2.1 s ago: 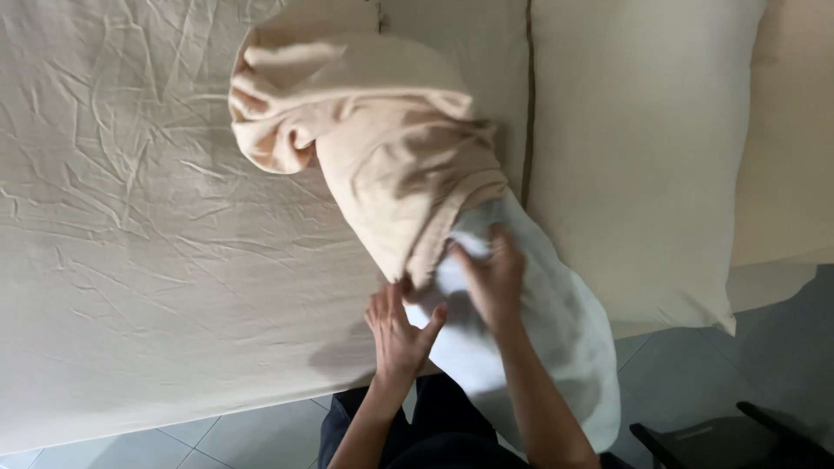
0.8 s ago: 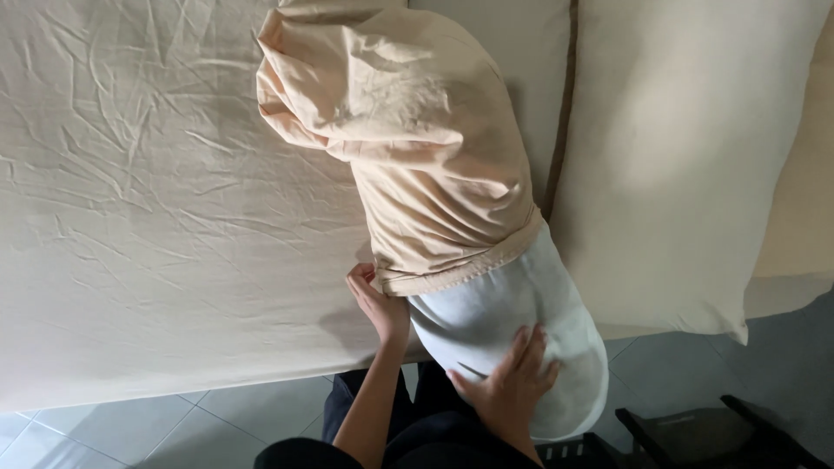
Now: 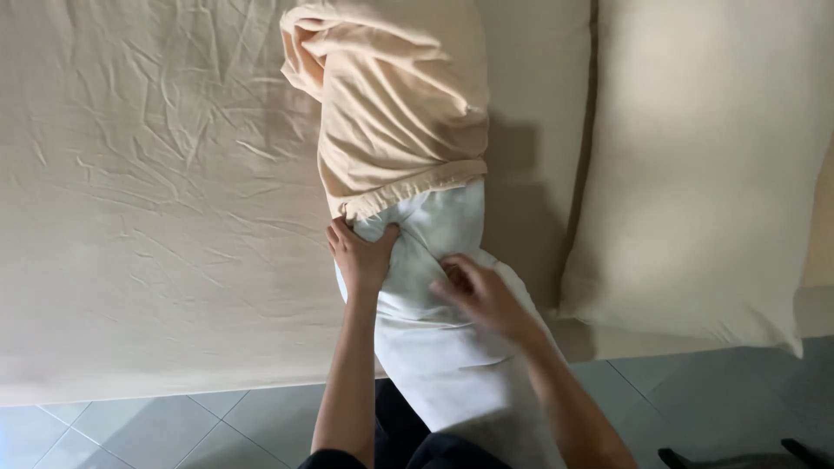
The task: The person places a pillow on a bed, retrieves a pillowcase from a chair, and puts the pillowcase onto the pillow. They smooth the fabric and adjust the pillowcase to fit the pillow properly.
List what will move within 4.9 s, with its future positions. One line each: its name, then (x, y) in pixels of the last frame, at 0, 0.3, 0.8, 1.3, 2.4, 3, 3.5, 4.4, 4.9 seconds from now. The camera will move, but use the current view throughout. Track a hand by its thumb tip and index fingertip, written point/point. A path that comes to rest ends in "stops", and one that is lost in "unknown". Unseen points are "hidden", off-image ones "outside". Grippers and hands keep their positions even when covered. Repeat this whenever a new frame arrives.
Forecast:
white bolster pillow: (443, 319) (450, 310) (452, 334) (439, 318) (472, 364) (473, 367) (465, 357) (470, 349) (450, 373)
beige pillowcase: (397, 104) (402, 89) (420, 118) (389, 110) (385, 135) (377, 162) (412, 152) (402, 140) (379, 168)
left hand: (403, 228)/(354, 219) (433, 218)/(371, 173) (439, 246)/(417, 235) (385, 218)/(380, 202) (371, 225)/(336, 210) (323, 252)/(329, 237) (364, 176)/(372, 188) (359, 164)/(349, 167) (392, 182)/(298, 151)
right hand: (438, 278)/(446, 262) (476, 166)/(467, 145) (500, 245)/(520, 222) (501, 280)/(508, 312) (424, 289)/(443, 300) (445, 196)/(439, 179) (463, 203)/(494, 158) (457, 91)/(459, 83) (448, 195)/(455, 187)

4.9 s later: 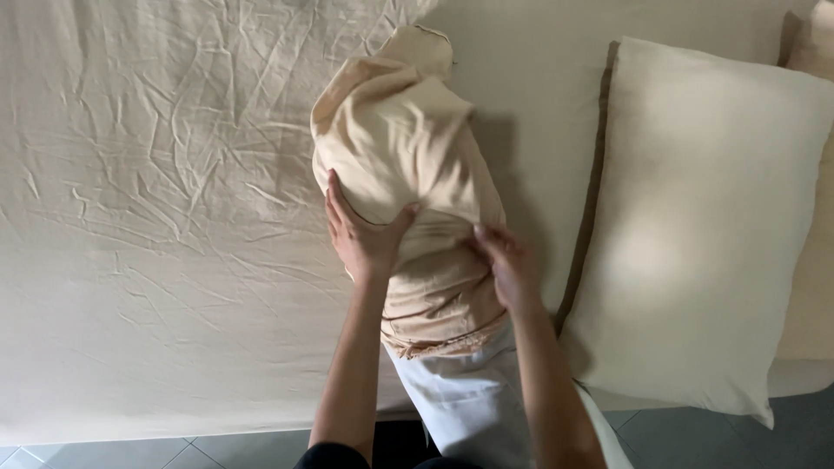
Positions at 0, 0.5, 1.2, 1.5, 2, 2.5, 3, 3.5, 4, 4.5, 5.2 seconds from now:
white bolster pillow: (469, 401) (474, 410) (494, 425) (494, 437) (490, 414) (494, 435) (514, 434) (511, 437) (526, 411) (523, 390) (496, 376)
beige pillowcase: (410, 195) (406, 207) (416, 210) (431, 220) (433, 197) (443, 211) (423, 217) (433, 220) (428, 188) (433, 177) (395, 150)
left hand: (422, 210)/(334, 173) (439, 219)/(381, 176) (479, 289)/(479, 291) (349, 224)/(319, 225) (407, 236)/(413, 253) (374, 250)/(378, 250) (378, 290)/(351, 270) (448, 280)/(441, 246) (487, 342)/(457, 321) (471, 338)/(452, 323) (427, 291)/(360, 250)
right hand: (475, 227)/(480, 219) (477, 180)/(475, 180) (497, 272)/(493, 247) (507, 292)/(497, 285) (449, 226)/(447, 211) (448, 340)/(450, 331) (488, 222)/(478, 210) (521, 302)/(512, 286) (511, 267)/(502, 262) (542, 320)/(544, 319) (458, 325)/(436, 294)

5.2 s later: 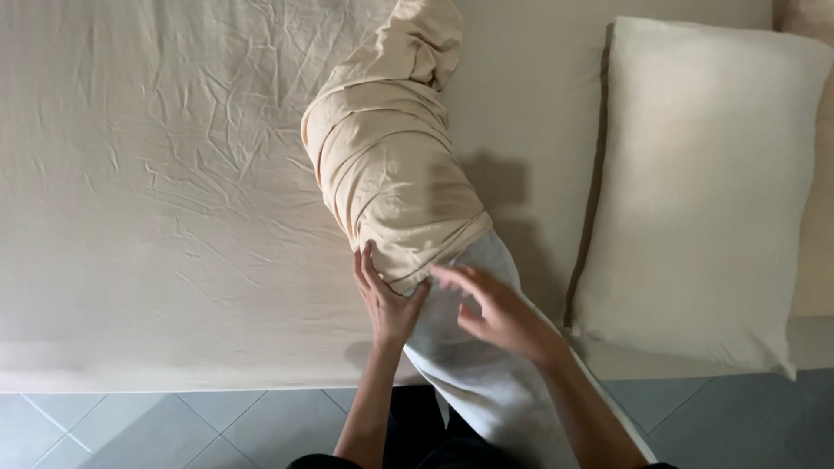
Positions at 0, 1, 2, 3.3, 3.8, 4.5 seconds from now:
white bolster pillow: (489, 358) (530, 403) (522, 365) (525, 433) (518, 406) (461, 359)
beige pillowcase: (394, 156) (408, 204) (425, 168) (462, 215) (454, 203) (464, 167)
left hand: (427, 283)/(365, 247) (480, 383)/(454, 370) (389, 311)/(386, 294) (467, 335)/(482, 312) (421, 319)/(425, 304) (552, 342)/(555, 344)
right hand: (453, 313)/(430, 283) (494, 305)/(492, 286) (509, 403)/(516, 410) (541, 357)/(538, 330) (561, 362)/(559, 375) (542, 355)/(542, 342)

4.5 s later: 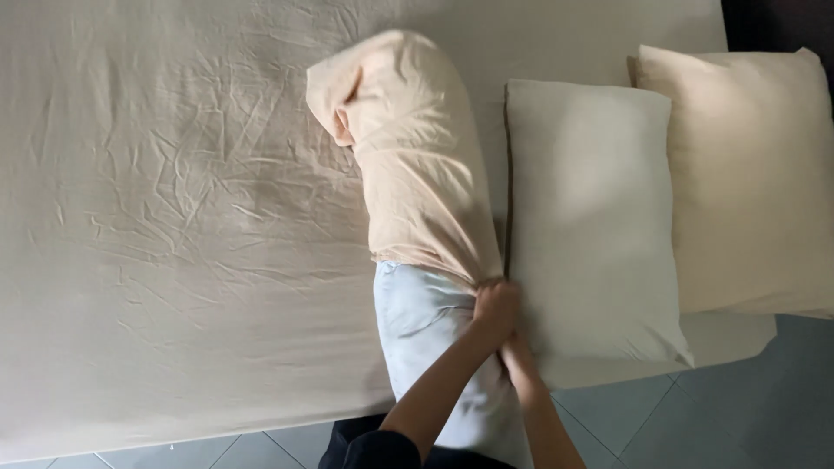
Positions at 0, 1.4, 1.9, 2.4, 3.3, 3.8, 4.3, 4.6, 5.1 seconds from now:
white bolster pillow: (430, 332) (496, 354) (439, 369) (501, 349) (428, 331) (475, 326) (465, 340) (414, 333) (368, 343)
beige pillowcase: (417, 156) (417, 186) (399, 197) (437, 180) (356, 158) (430, 150) (432, 158) (408, 157) (426, 158)
left hand: (508, 302)/(511, 303) (385, 263)/(413, 271) (349, 276)/(363, 299) (410, 281)/(419, 284) (403, 260)/(420, 271) (467, 274)/(406, 262) (439, 278)/(438, 286) (392, 278)/(390, 295) (426, 301)/(391, 283)
right hand: (503, 320)/(504, 313) (451, 309)/(443, 300) (483, 324)/(481, 325) (435, 294)/(444, 301) (456, 258)/(450, 261) (523, 208)/(523, 185) (473, 231)/(460, 212) (459, 239)/(451, 231) (458, 240)/(453, 240)

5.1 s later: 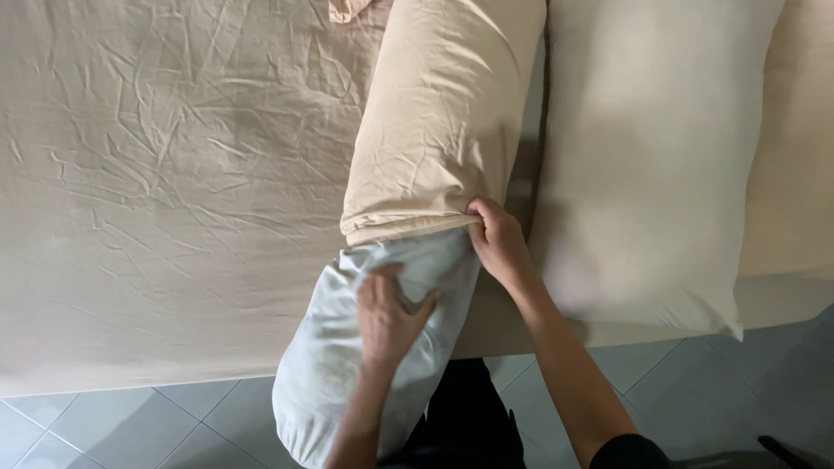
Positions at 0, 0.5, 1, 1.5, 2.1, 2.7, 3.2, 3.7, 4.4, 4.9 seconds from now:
white bolster pillow: (371, 339) (377, 364) (378, 357) (365, 328) (421, 331) (409, 326) (388, 332) (416, 343) (433, 344) (431, 333)
beige pillowcase: (440, 117) (422, 142) (410, 153) (416, 137) (396, 128) (403, 121) (427, 124) (409, 127) (455, 117) (457, 122)
left hand: (436, 292)/(396, 272) (366, 266)/(355, 271) (369, 256)/(339, 242) (448, 304)/(430, 290) (413, 285)/(363, 270) (373, 281)/(339, 266) (372, 286)/(347, 266) (348, 258)/(346, 264) (485, 292)/(418, 241) (459, 279)/(412, 229)
right hand: (475, 220)/(469, 220) (407, 309)/(420, 302) (378, 300)/(366, 292) (485, 233)/(478, 228) (456, 210)/(454, 213) (469, 221)/(462, 203) (431, 268)/(427, 254) (421, 247)/(417, 259) (460, 246)/(461, 225) (500, 225)/(509, 203)

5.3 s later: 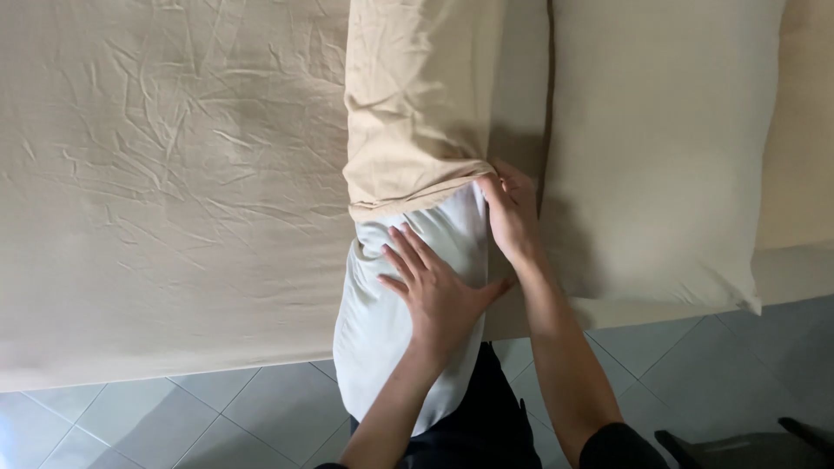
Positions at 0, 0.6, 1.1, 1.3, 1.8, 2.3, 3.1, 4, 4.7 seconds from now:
white bolster pillow: (407, 306) (403, 322) (474, 345) (479, 331) (472, 271) (475, 270) (473, 298) (467, 322) (476, 314)
beige pillowcase: (420, 104) (443, 128) (477, 131) (481, 118) (485, 77) (489, 80) (481, 108) (480, 126) (499, 109)
left hand: (501, 272)/(407, 221) (390, 235)/(387, 231) (406, 284)/(411, 271) (372, 237)/(383, 219) (431, 21)/(422, 37) (441, 88)/(432, 107) (406, 109)/(416, 117) (418, 172)/(422, 192) (510, 215)/(511, 199)
right hand: (477, 175)/(475, 194) (437, 251)/(454, 284) (473, 203)/(470, 184) (483, 84)/(495, 41) (486, 114)/(488, 109) (547, 23)/(545, 24) (523, 131)/(513, 120) (479, 192)/(469, 184) (549, 197)/(544, 193)

